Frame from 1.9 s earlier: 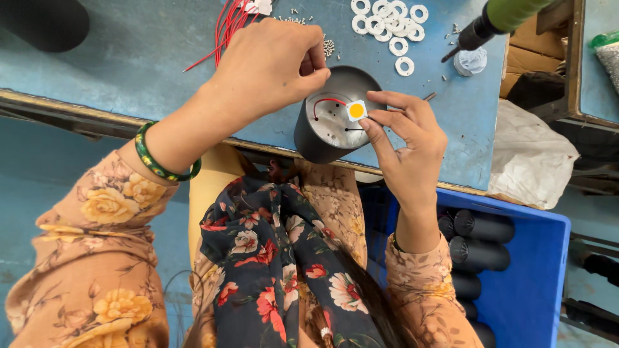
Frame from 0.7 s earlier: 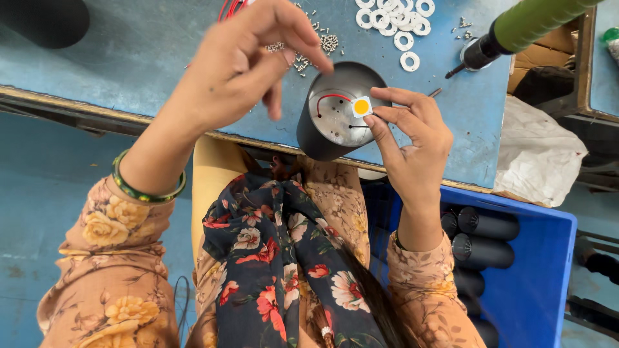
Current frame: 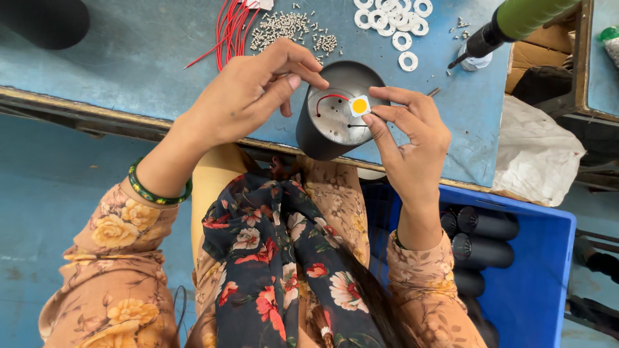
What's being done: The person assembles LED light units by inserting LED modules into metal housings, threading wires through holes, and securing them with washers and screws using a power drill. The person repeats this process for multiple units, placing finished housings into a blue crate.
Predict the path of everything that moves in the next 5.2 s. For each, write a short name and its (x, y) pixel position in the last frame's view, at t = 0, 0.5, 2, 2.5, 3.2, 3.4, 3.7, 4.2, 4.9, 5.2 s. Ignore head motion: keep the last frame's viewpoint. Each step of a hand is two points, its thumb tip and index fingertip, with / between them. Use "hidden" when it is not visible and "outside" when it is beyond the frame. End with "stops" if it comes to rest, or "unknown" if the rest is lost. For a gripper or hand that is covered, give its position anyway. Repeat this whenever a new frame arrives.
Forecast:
black cylindrical metal housing: (340, 110) (340, 110) (340, 110) (352, 117) (337, 206) (335, 210) (342, 209) (344, 216) (349, 199) (349, 195)
square LED module with red and black wires: (359, 105) (358, 105) (349, 96) (358, 109) (331, 191) (324, 213) hidden hidden hidden hidden
left hand: (294, 79)/(311, 63) (324, 85)/(330, 54) (352, 109)/(352, 81) (358, 121)/(355, 97) (312, 210)/(342, 199) (308, 235)/(345, 227) (313, 235)/(328, 227) (324, 214)/(332, 199) (346, 206)/(363, 192) (330, 209)/(351, 194)
right hand: (367, 116)/(371, 108) (366, 116)/(369, 107) (367, 106)/(379, 94) (313, 156)/(381, 95) (306, 242)/(366, 181) (306, 246)/(366, 186) (312, 245)/(369, 184) (310, 242)/(367, 179) (313, 232)/(382, 179) (311, 230)/(379, 172)

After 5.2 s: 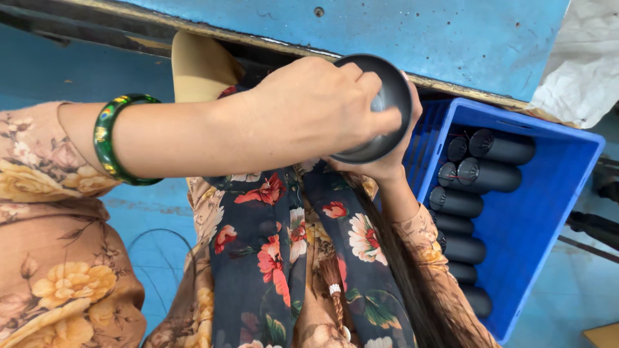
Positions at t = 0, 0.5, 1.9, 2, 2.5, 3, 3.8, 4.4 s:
black cylindrical metal housing: (366, 111) (349, 106) (350, 103) (352, 108) (333, 98) (333, 97) (338, 103) (328, 121)
left hand: (343, 128)/(369, 109) (331, 122)/(336, 109) (326, 118)/(333, 107) (307, 116)/(335, 85) (304, 102)/(315, 84) (309, 116)/(317, 99) (267, 118)/(287, 99) (264, 176)/(258, 133)
right hand: (319, 153)/(404, 82) (313, 161)/(386, 72) (309, 154)/(389, 70) (307, 153)/(389, 71) (292, 143)/(375, 61) (294, 146)/(375, 61) (307, 136)/(355, 67) (363, 75)/(330, 75)

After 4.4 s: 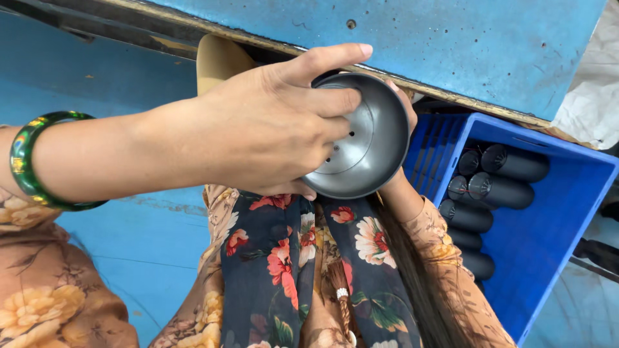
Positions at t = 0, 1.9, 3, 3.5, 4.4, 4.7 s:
black cylindrical metal housing: (353, 133) (401, 46) (390, 47) (377, 47) hidden hidden
square LED module with red and black wires: hidden (384, 54) hidden (361, 51) (384, 14) (384, 14)
right hand: (390, 89)/(358, 87) (354, 100)/(450, 26) (338, 103)/(374, 36) (333, 106)/(372, 23) unknown

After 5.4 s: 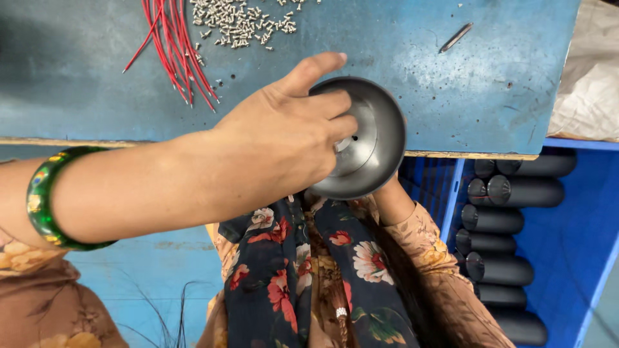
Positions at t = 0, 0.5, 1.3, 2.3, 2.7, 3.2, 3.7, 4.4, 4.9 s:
left hand: (295, 156)/(300, 155) (307, 153)/(318, 151) (299, 148)/(310, 148) (302, 154)/(305, 153) (302, 151)/(318, 153) (299, 163)/(296, 154) (288, 164)/(294, 161) (301, 156)/(310, 155) (296, 161)/(298, 157)

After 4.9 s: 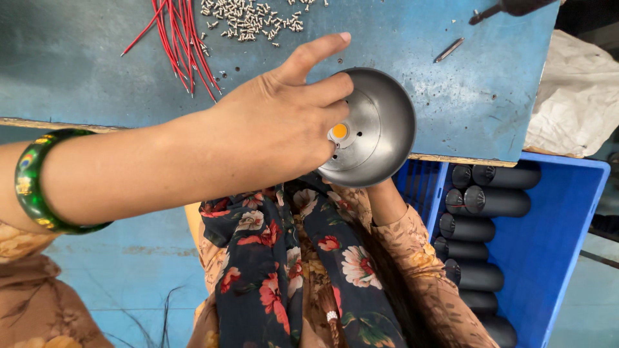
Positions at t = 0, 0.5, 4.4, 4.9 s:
white plastic ring washer: (344, 138) (344, 140) (332, 128) (339, 124)

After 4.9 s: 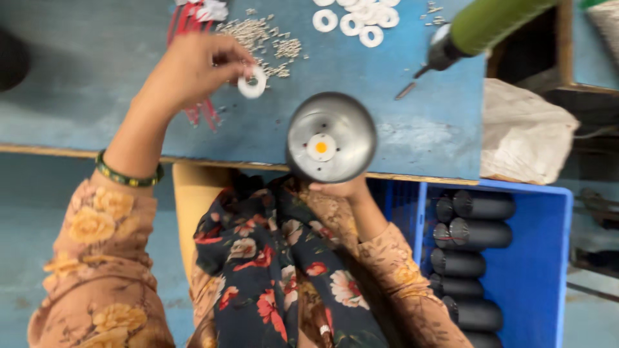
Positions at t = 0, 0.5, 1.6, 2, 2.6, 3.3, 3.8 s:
black cylindrical metal housing: (331, 137) (334, 138) (328, 139) (340, 134) (345, 131) (333, 130) (333, 130)
square LED module with red and black wires: (321, 147) (321, 149) (318, 151) (330, 145) (336, 143) (323, 141) (323, 141)
white plastic ring washer: (321, 150) (322, 151) (318, 153) (331, 147) (339, 145) (323, 146) (323, 146)
white plastic ring washer: (251, 82) (232, 131) (256, 72) (299, 93) (320, 90) stops
left hand: (251, 71)/(252, 62) (235, 140)/(226, 113) (251, 88)/(246, 54) (296, 98)/(294, 66) (253, 48)/(253, 46) (260, 86)/(257, 78) (274, 89)/(274, 82)
right hand: (315, 188)/(332, 132) (319, 187)/(334, 140) (311, 187)/(337, 130) (327, 182)/(340, 142) (334, 173)/(356, 133) (486, 30)/(582, 1) unknown

